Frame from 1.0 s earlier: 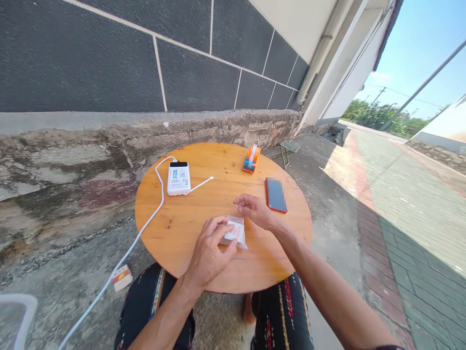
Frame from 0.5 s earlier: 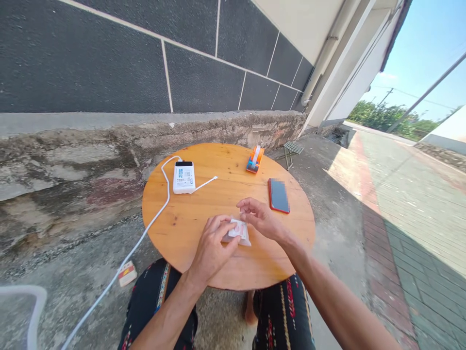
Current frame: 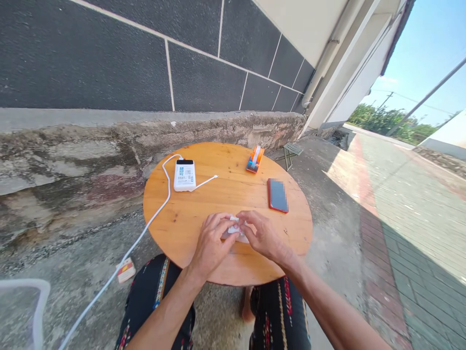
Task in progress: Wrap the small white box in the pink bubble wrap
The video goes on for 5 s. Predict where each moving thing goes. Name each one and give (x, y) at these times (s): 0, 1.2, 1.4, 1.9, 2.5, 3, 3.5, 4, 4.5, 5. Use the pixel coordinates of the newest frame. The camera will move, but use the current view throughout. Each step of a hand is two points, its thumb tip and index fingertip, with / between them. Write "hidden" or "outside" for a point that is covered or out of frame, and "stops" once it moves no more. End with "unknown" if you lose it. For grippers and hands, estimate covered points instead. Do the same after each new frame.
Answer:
small white box in pink bubble wrap: (236, 230) (237, 228) (237, 227) (237, 227) (236, 224) stops
left hand: (234, 232)/(239, 224) (228, 235)/(234, 210) (229, 233)/(234, 211) (230, 234)/(241, 224) (226, 232)/(225, 206) (224, 231)/(223, 210) (212, 216)/(216, 215) (231, 217)/(232, 208) (231, 227)/(233, 209) (230, 228)/(234, 208)
right hand: (245, 225)/(237, 219) (238, 243)/(247, 211) (239, 238)/(244, 212) (239, 239)/(244, 213) (248, 235)/(255, 211) (246, 238)/(251, 213) (247, 239)/(251, 213) (254, 226)/(251, 222) (242, 219)/(237, 220) (246, 207)/(244, 211)

